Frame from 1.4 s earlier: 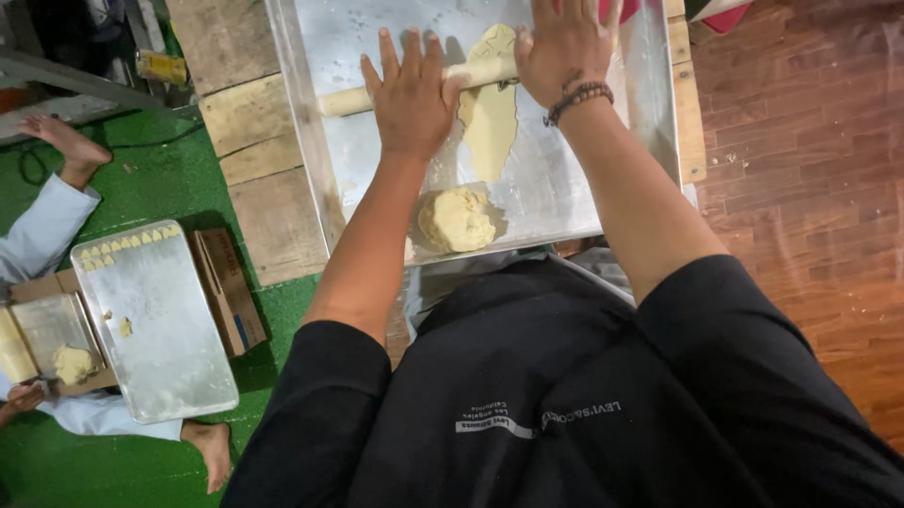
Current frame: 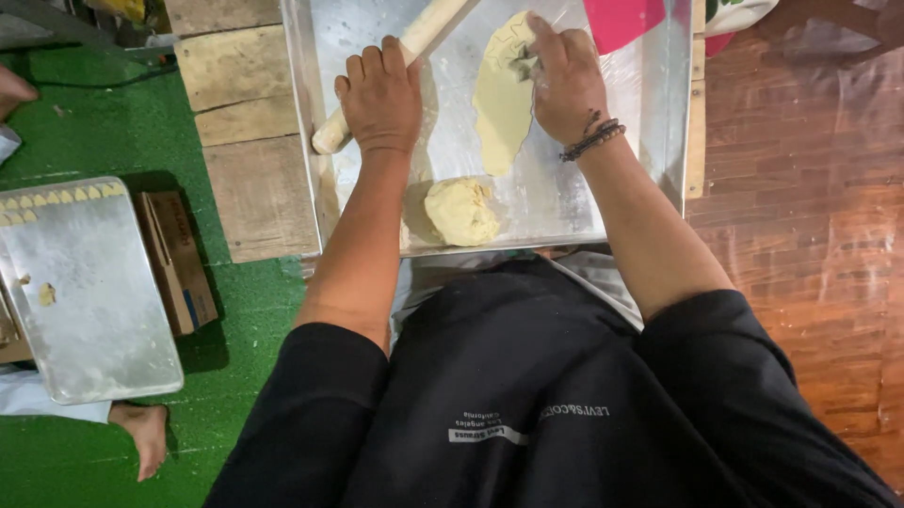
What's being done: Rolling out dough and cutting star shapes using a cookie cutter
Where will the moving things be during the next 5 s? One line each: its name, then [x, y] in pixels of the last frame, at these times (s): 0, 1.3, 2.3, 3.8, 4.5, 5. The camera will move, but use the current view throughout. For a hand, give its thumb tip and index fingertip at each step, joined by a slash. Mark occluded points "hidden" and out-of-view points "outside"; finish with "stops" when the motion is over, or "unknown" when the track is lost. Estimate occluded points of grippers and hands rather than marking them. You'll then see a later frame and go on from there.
wooden rolling pin: [428, 28] [421, 34] [419, 38] [413, 47] stops
metal star cookie cutter: [525, 65] [498, 85] [498, 83] [497, 74] [499, 76] [499, 81]
right hand: [543, 70]/[532, 19] [496, 106]/[533, 49] [489, 98]/[526, 45] [507, 96]/[524, 49] [501, 98]/[525, 56] [492, 98]/[522, 56]

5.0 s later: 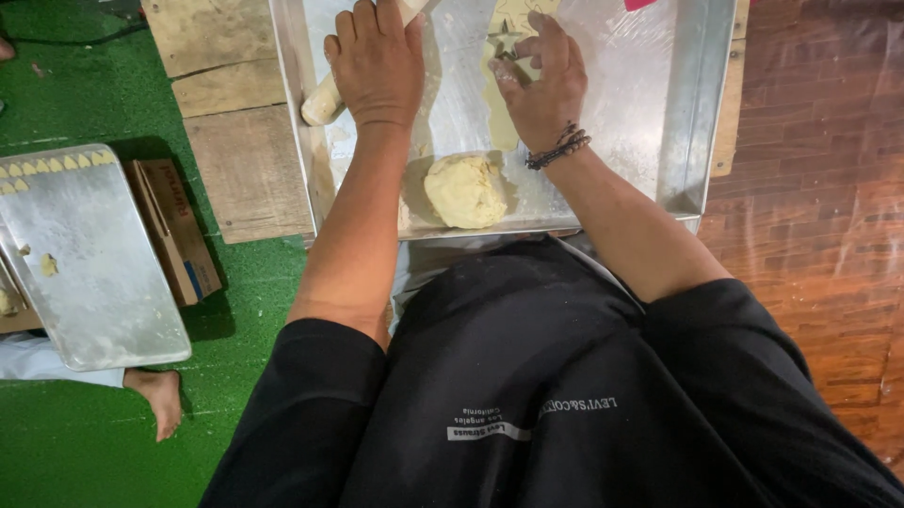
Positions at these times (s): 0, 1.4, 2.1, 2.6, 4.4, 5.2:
wooden rolling pin: [407, 7] [405, 11] [404, 12] [405, 14] [486, 49] [480, 40]
left hand: [415, 13]/[385, 8] [415, 18]/outside [414, 14]/outside [414, 15]/[387, 3] [459, 69]/[442, 33] [450, 7]/outside
right hand: [498, 64]/[533, 14] [497, 62]/[538, 11] [496, 58]/[534, 9] [498, 60]/[533, 8] outside outside

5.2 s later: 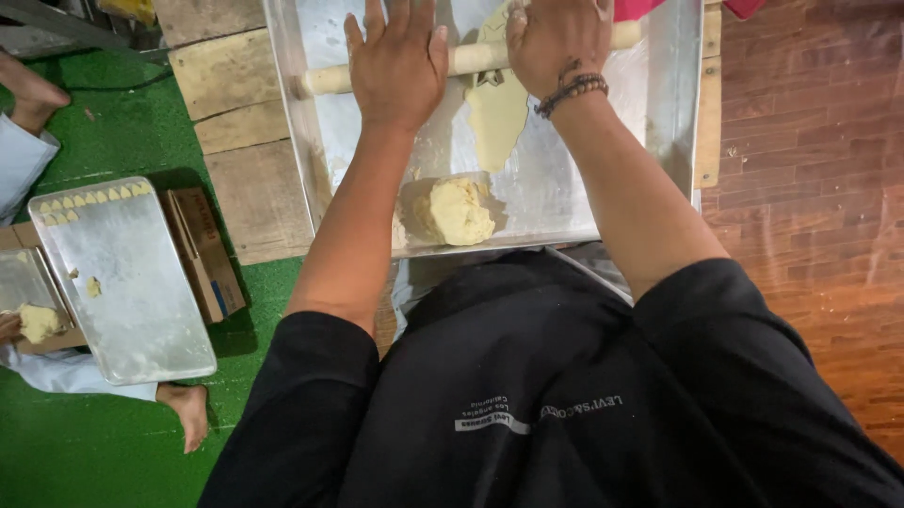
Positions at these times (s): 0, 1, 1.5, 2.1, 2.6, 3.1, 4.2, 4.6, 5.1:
wooden rolling pin: [470, 59] [470, 58] [477, 50] [473, 48] [479, 72] [457, 15] [409, 31] [407, 33] [405, 38]
metal star cookie cutter: [487, 72] [487, 72] [487, 72] [487, 72] [487, 72] [487, 72] [562, 43] [529, 88] [520, 86]
left hand: [441, 32]/outside [438, 25]/outside [432, 13]/outside [432, 11]/outside [466, 73]/[433, 27] [431, 57]/[401, 40] [414, 47]/[380, 37] [413, 46]/[379, 38] [412, 46]/[384, 47]
right hand: [518, 10]/[529, 3] [519, 12]/outside [515, 3]/[532, 5] outside [524, 39]/outside [546, 59]/[550, 29] [572, 56]/[604, 6] [539, 98]/[549, 43] [536, 95]/[536, 40]

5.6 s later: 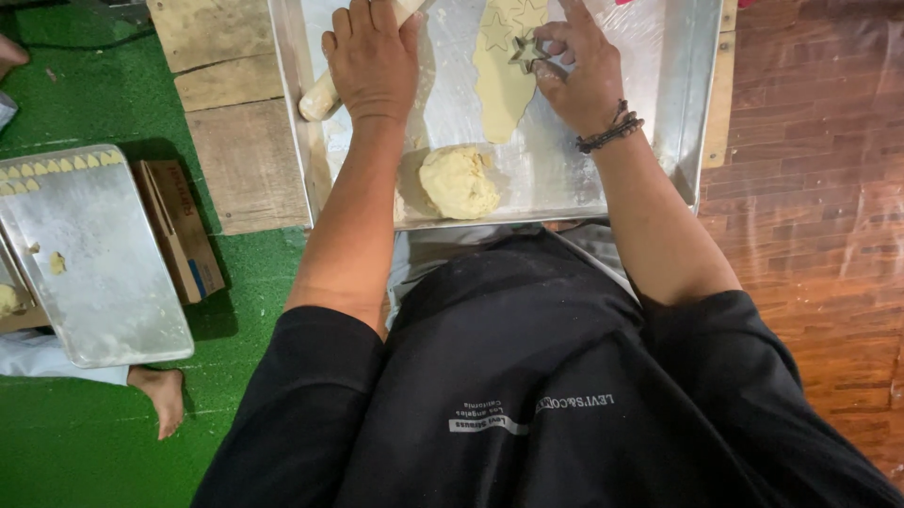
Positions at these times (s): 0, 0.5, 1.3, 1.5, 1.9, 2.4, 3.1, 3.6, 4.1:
wooden rolling pin: [404, 6] [401, 9] outside outside [522, 62] [498, 51] [498, 51] [501, 58] [500, 60]
metal star cookie cutter: [527, 52] [527, 51] [541, 69] stops
left hand: [412, 12]/outside [411, 12]/outside [418, 21]/[388, 5] [433, 34]/[408, 8] [480, 75]/[470, 36] [479, 34]/outside [471, 17]/outside [477, 16]/outside [479, 27]/outside
right hand: [543, 71]/[545, 18] [536, 69]/outside [571, 69]/outside [594, 59]/[610, 2] [636, 6]/outside [595, 19]/outside [586, 16]/outside [584, 17]/outside [581, 23]/outside

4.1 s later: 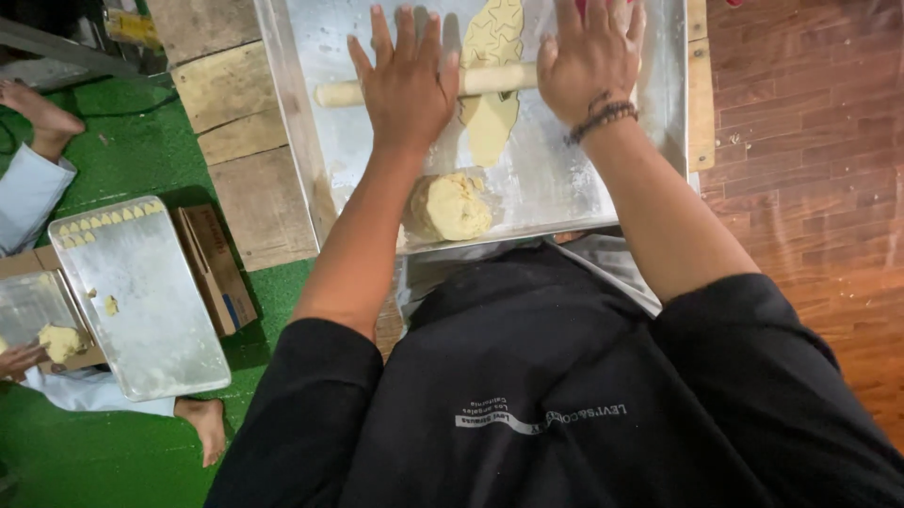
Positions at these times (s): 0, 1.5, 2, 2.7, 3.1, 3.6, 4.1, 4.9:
wooden rolling pin: [477, 80] [477, 69] [484, 97] [404, 31] [396, 42] [395, 45] stops
metal star cookie cutter: [504, 89] [504, 89] [504, 89] [504, 83] [538, 46] [482, 100] [480, 94] [483, 89]
left hand: [455, 52]/[432, 13] [456, 36]/[432, 4] [451, 111]/[444, 77] [394, 64]/[365, 46] stops

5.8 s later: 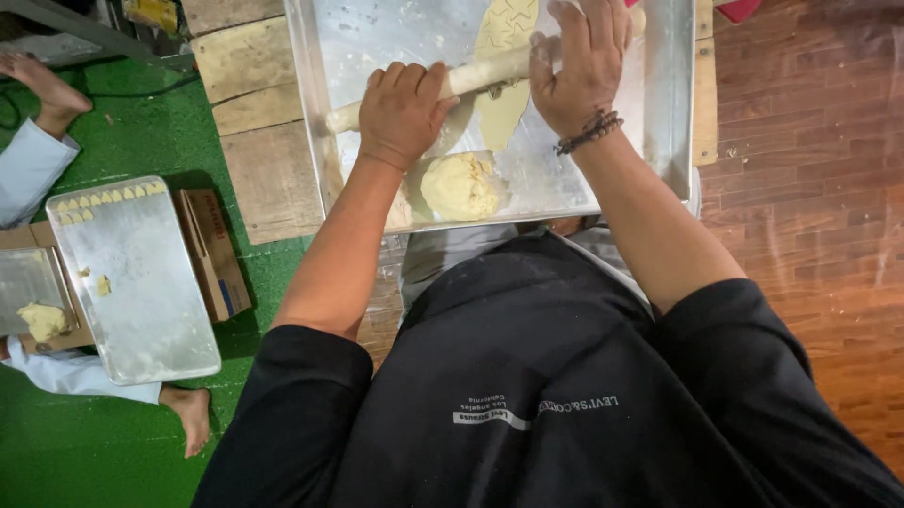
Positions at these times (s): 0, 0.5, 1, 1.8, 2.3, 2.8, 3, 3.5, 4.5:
wooden rolling pin: [484, 72] [476, 79] [476, 76] [472, 87] [475, 81] [475, 69] [477, 86] [480, 68] [464, 47]
left hand: [455, 94]/[439, 61] [465, 82]/[435, 42] [451, 63]/[429, 33] [454, 94]/[436, 49] [455, 75]/[436, 36] [455, 44]/[434, 13] [462, 84]/[441, 42] [455, 50]/[434, 24] [436, 76]/[412, 50]
right hand: [537, 37]/[547, 4] [527, 31]/outside unknown

